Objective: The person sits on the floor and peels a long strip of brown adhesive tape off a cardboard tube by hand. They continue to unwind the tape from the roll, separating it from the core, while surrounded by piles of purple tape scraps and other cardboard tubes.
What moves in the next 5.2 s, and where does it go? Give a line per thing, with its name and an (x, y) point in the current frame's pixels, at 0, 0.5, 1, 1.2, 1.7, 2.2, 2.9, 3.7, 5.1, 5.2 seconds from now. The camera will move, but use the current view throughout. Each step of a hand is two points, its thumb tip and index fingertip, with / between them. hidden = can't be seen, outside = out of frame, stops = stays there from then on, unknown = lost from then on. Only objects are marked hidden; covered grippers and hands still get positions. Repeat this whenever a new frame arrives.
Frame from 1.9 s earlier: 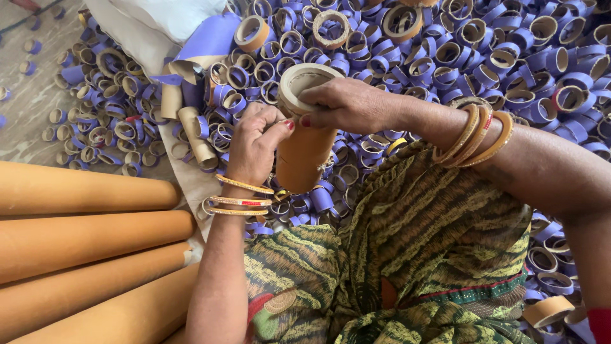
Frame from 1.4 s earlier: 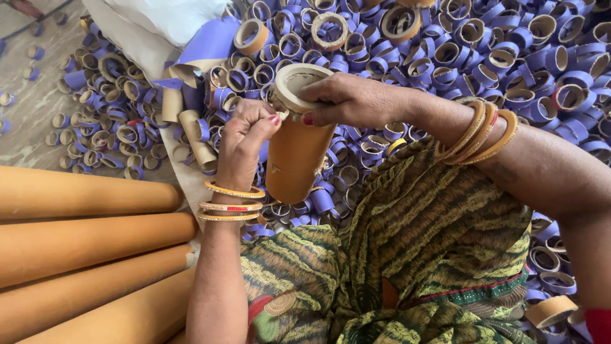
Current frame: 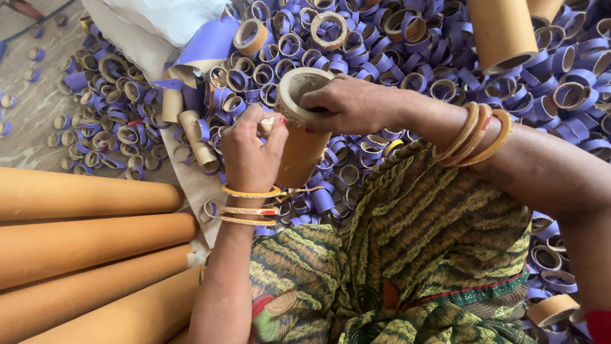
short cardboard tube: (303, 132) (306, 136) (297, 135) (296, 138) (311, 126) (306, 130) (300, 129) (302, 133) (303, 152) (306, 155)
brown tape strip: (267, 124) (270, 121) (263, 119) (262, 119) (274, 127) (282, 118) (259, 121) (273, 116) (262, 105) (263, 105)
left hand: (281, 119)/(275, 121) (278, 121)/(279, 125) (262, 120)/(255, 125) (259, 120)/(255, 128) (287, 123)/(264, 104) (286, 117)/(276, 115) (277, 110)/(264, 98) (278, 110)/(270, 108) (265, 103)/(257, 107) (266, 102)/(258, 106)
right hand: (309, 130)/(321, 118) (308, 129)/(313, 119) (309, 125)/(297, 110) (311, 127)/(297, 113) (313, 120)/(314, 107) (308, 126)/(310, 114) (308, 124)/(303, 110) (293, 124)/(302, 111) (285, 71)/(298, 77) (285, 66)/(289, 71)

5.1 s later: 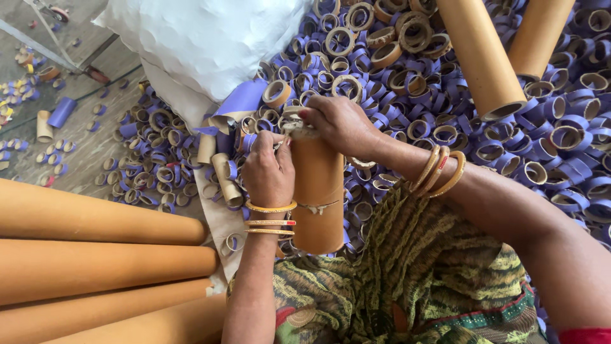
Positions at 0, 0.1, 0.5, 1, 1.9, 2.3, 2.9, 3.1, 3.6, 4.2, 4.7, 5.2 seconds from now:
short cardboard tube: (317, 180) (320, 182) (315, 168) (310, 162) (322, 163) (321, 169) (322, 163) (320, 164) (321, 167) (317, 169) (304, 174) (315, 175)
brown tape strip: (284, 140) (284, 140) (279, 138) (254, 134) (285, 143) (278, 143) (276, 139) (277, 139) (273, 140) (258, 137) (238, 142) (255, 144)
left hand: (286, 139)/(279, 141) (287, 138)/(280, 140) (282, 134)/(275, 138) (251, 132)/(249, 134) (288, 148)/(282, 143) (279, 146)/(273, 150) (278, 141)/(277, 131) (288, 140)/(279, 129) (284, 141)/(279, 133) (267, 138)/(269, 134) (238, 143)/(237, 137) (263, 138)/(277, 141)
right hand: (303, 113)/(314, 118) (303, 109)/(307, 113) (308, 108)/(311, 106) (313, 110)/(313, 105) (306, 140)/(306, 130) (302, 137)/(305, 129) (301, 135)/(307, 128) (301, 134)/(307, 128) (302, 131)/(312, 126) (298, 142)/(304, 136) (295, 157)/(296, 145) (300, 146)/(301, 135)

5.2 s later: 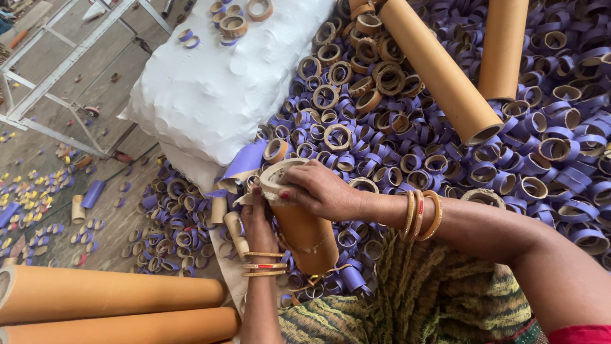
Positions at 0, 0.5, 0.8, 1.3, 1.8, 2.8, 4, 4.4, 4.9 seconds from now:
short cardboard tube: (301, 222) (283, 211) (290, 208) (295, 207) (288, 220) (287, 214) (293, 210) (295, 208) (297, 199)
brown tape strip: (248, 197) (235, 204) (251, 198) (249, 197) (242, 202) (245, 196) (240, 204) (238, 205) (251, 211)
left hand: (255, 191)/(269, 191) (242, 191)/(258, 194) (261, 190)/(267, 189) (259, 189)/(269, 193) (239, 190)/(252, 194) (254, 190)/(264, 195) (248, 193)/(254, 206) (250, 196)/(256, 210) (275, 193)/(275, 182)
right hand: (283, 197)/(283, 186) (276, 224)/(278, 203) (272, 222)/(289, 204) (294, 237)/(293, 221) (300, 247)/(293, 229) (298, 242)/(293, 223) (289, 233)/(292, 217) (287, 223)/(294, 210) (287, 214)/(294, 201)

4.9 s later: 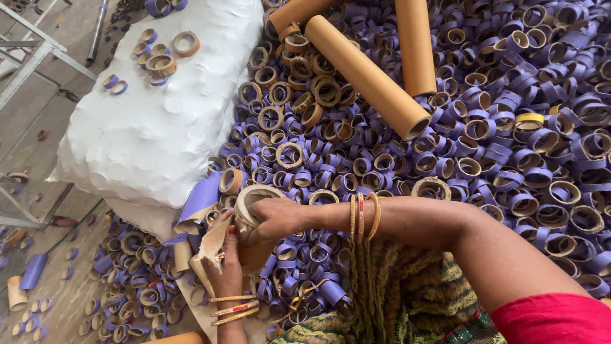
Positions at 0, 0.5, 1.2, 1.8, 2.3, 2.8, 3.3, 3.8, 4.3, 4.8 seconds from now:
short cardboard tube: (256, 226) (257, 232) (248, 244) (250, 250) (243, 239) (243, 233) (253, 228) (247, 225) (246, 219) (242, 219)
brown tape strip: (209, 248) (220, 241) (187, 242) (199, 247) (197, 233) (209, 233) (217, 233) (197, 233) (199, 241) (220, 251)
left hand: (231, 225)/(230, 214) (224, 223)/(223, 221) (197, 230)/(198, 228) (221, 229)/(225, 219) (212, 230)/(208, 225) (210, 229)/(209, 221) (218, 226)/(219, 220) (205, 225)/(208, 220) (225, 228)/(224, 220) (219, 223)/(219, 213)
right hand: (248, 244)/(255, 228) (250, 248)/(255, 232) (254, 260)/(247, 242) (256, 258)/(251, 240) (259, 263)/(254, 245) (262, 266)/(249, 248) (251, 246)/(250, 231) (261, 256)/(254, 237) (259, 245)/(252, 228) (260, 245)/(254, 231)

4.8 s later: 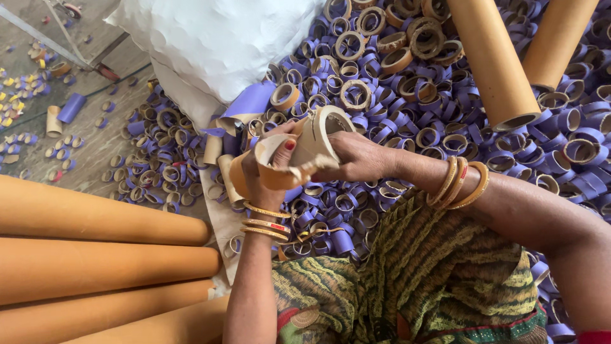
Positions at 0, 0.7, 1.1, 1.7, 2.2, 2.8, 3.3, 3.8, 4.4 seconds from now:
short cardboard tube: (311, 146) (304, 158) (304, 164) (309, 154) (302, 155) (299, 193) (295, 181) (303, 187) (307, 178)
brown tape strip: (281, 169) (256, 147) (270, 150) (265, 145) (233, 139) (207, 154) (213, 155) (228, 152) (216, 157)
left hand: (291, 141)/(290, 131) (259, 144)/(259, 134) (269, 143)/(272, 138) (267, 146)/(268, 144) (247, 134)/(246, 129) (196, 136)/(205, 138) (216, 144)/(219, 139) (234, 143)/(239, 142) (203, 138)/(211, 141)
right hand: (319, 179)/(314, 163) (320, 193)/(316, 174) (311, 181)/(310, 168) (315, 171)/(310, 162) (316, 187)/(306, 172) (328, 216)/(317, 203) (325, 196)/(318, 182) (314, 177)/(315, 165) (328, 181)/(330, 171)

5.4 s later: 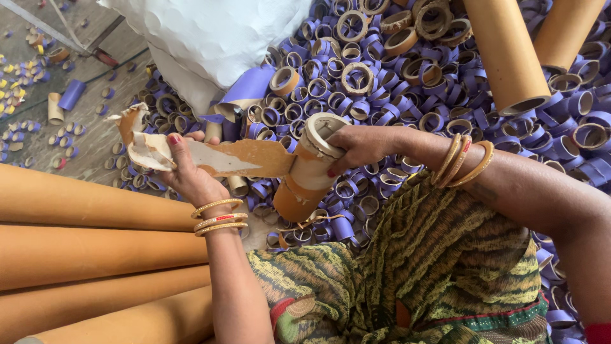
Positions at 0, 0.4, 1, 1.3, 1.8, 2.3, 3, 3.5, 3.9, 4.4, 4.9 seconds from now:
short cardboard tube: (309, 168) (310, 169) (305, 153) (307, 122) (306, 121) (300, 136) (288, 152) (287, 153) (289, 152) stops
brown tape strip: (200, 156) (196, 156) (212, 139) (260, 152) (338, 190) (319, 149) (169, 127) (161, 129) (156, 130) (160, 127) (139, 128)
left hand: (172, 137)/(172, 140) (166, 136)/(173, 141) (214, 137)/(200, 112) (306, 184)/(273, 111) (300, 159)/(290, 108) (253, 125)/(259, 126) (218, 127)/(218, 119) (216, 125)/(217, 121) (212, 123)/(209, 119) (213, 121)/(213, 120) (226, 126)/(229, 123)
right hand: (332, 176)/(323, 165) (334, 177)/(327, 166) (324, 145)/(323, 133) (325, 127)/(316, 117) (321, 133)/(317, 130) (330, 165)/(311, 142) (321, 174)/(309, 160) (322, 179)/(306, 159) (323, 182)/(304, 162) (327, 185)/(311, 168) (339, 172)/(326, 156)

